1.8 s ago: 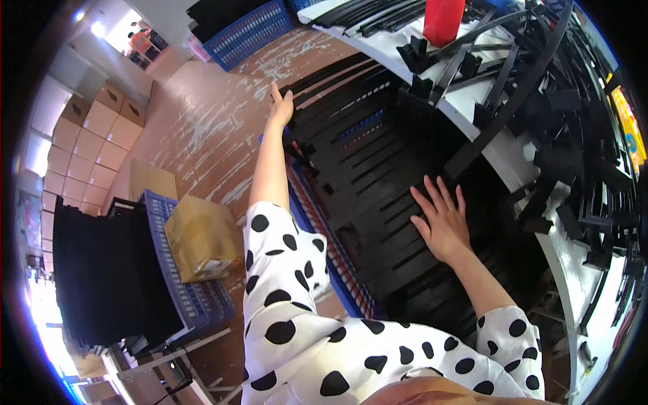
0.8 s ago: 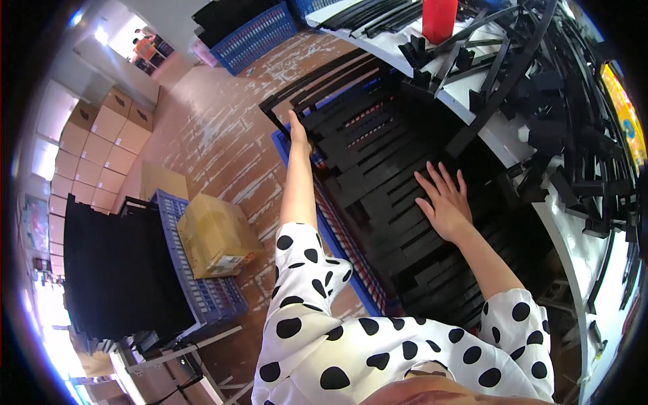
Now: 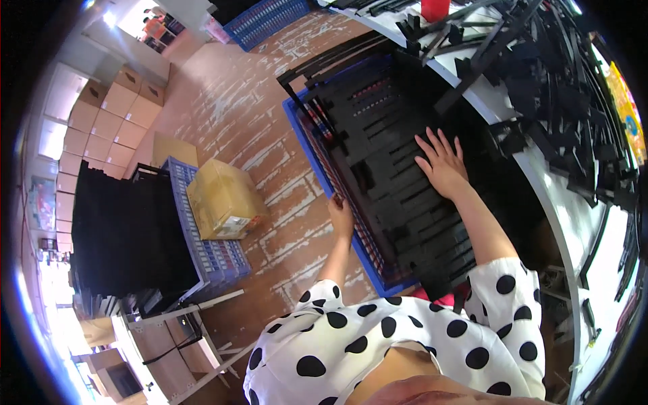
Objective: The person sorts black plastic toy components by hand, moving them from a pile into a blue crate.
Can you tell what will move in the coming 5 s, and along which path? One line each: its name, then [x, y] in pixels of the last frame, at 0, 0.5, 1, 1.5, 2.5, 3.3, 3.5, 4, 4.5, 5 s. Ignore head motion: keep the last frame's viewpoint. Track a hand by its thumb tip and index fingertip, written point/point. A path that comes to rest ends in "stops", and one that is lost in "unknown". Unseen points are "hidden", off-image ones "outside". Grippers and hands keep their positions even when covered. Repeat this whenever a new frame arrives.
stack of black plastic strips: [410, 177] [451, 205] [445, 201] [436, 190] [436, 195] [432, 195] [430, 194] [428, 192] [431, 199] [429, 201]
left hand: [343, 194]/[336, 191] [390, 249]/[385, 228] [365, 197]/[360, 190] [332, 186]/[340, 174] [382, 189]/[387, 185] [396, 185]/[385, 171] [392, 175]/[371, 166] [381, 172]/[363, 175] [416, 187]/[418, 178] [417, 179]/[408, 183]
right hand: [418, 159]/[419, 135] [475, 251]/[487, 226] [490, 270]/[498, 252] [487, 273]/[492, 254] [408, 215]/[413, 183] [407, 221]/[413, 192] [417, 228]/[419, 204] [418, 206]/[425, 181] [421, 188]/[430, 173] [433, 202]/[436, 190]

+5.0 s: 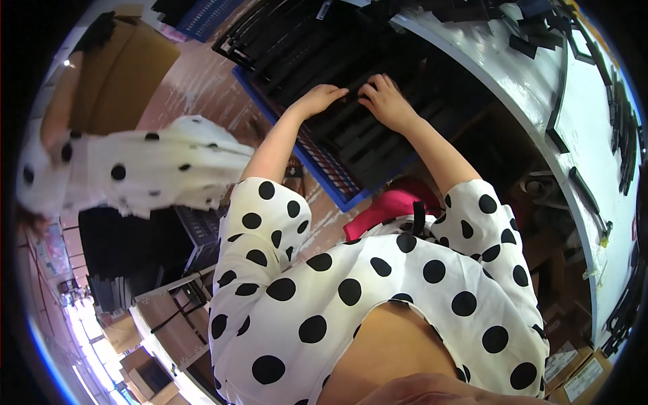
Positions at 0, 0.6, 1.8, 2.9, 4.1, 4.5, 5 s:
stack of black plastic strips: [367, 109] [371, 105] [372, 108] [367, 100] [335, 96] [354, 94] [359, 87]
left hand: [345, 91]/[341, 98] [353, 107]/[353, 76] [392, 72]/[384, 70] [320, 115]/[342, 99] [273, 101]/[285, 99] [281, 99]/[299, 91] [283, 90]/[306, 88]
right hand: [360, 103]/[360, 92] [378, 129]/[385, 101] [381, 136]/[389, 106] [383, 93]/[424, 86] [394, 82]/[425, 77] [402, 82]/[436, 80] unknown

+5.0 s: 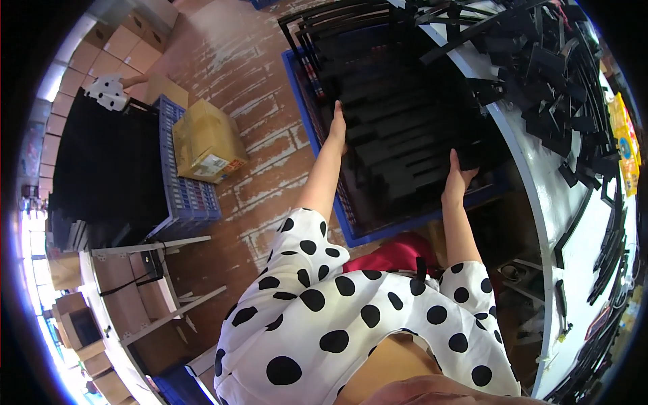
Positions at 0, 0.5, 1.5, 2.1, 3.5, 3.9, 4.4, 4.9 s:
stack of black plastic strips: [405, 132] [398, 145] [425, 154] [400, 159] [416, 160] [411, 156] [406, 153] [408, 161]
single black plastic strip: hidden hidden hidden hidden hidden hidden [389, 106] [396, 92]
left hand: [334, 101]/[353, 108] [328, 116]/[343, 120] [365, 146]/[386, 148] [325, 152]/[337, 150] [317, 104]/[327, 104] [329, 110]/[348, 111] [372, 96]/[374, 77] [364, 84]/[368, 69]

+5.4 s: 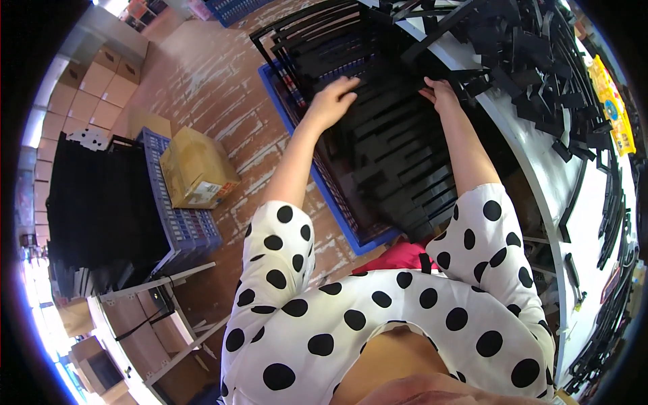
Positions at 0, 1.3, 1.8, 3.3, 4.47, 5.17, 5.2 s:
stack of black plastic strips: [400, 162] [391, 153] [394, 154] [406, 163] [425, 167] [414, 160] [413, 159]
left hand: [350, 96]/[352, 80] [344, 71]/[342, 63] [373, 69]/[378, 60] [355, 92]/[318, 97] [342, 167]/[345, 161] [373, 139]/[365, 127] [375, 137]/[365, 127]
right hand: [420, 75]/[429, 77] [393, 94]/[394, 78] [392, 95]/[397, 81] [382, 136]/[387, 109] [425, 170]/[427, 150] [413, 172]/[417, 150] [413, 172]/[417, 150]

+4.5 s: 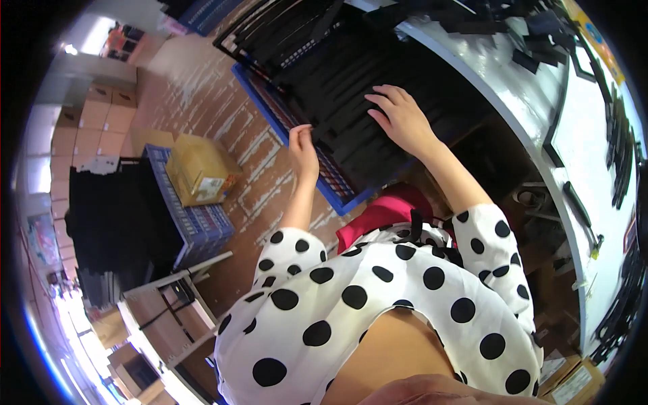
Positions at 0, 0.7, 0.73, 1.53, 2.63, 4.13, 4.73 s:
left hand: [303, 133]/[306, 127] [324, 100]/[312, 92] [326, 99]/[314, 92] [336, 82]/[325, 82] [335, 78]/[325, 73] [321, 136]/[342, 139] [303, 116]/[321, 112]
right hand: [372, 114]/[368, 95] [365, 121]/[367, 99] [365, 121]/[366, 99] [368, 127]/[365, 99] [379, 67]/[367, 61] [380, 86]/[371, 64] [369, 88]/[361, 67]

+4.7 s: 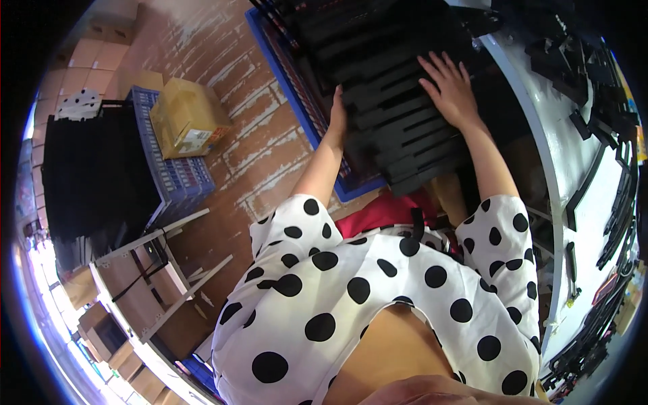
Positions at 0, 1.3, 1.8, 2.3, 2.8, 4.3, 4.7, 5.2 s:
stack of black plastic strips: [407, 111] [402, 98] [403, 92] [417, 97] [407, 85] hidden [399, 82] [396, 94]
left hand: [334, 85]/[353, 85] [354, 105]/[367, 101] [310, 68]/[325, 67] [337, 54]/[355, 73] outside [289, 4]/[299, 15] [341, 11]/[335, 3] outside
right hand: [421, 81]/[419, 57] [367, 134]/[363, 96] [380, 152]/[378, 108] unknown

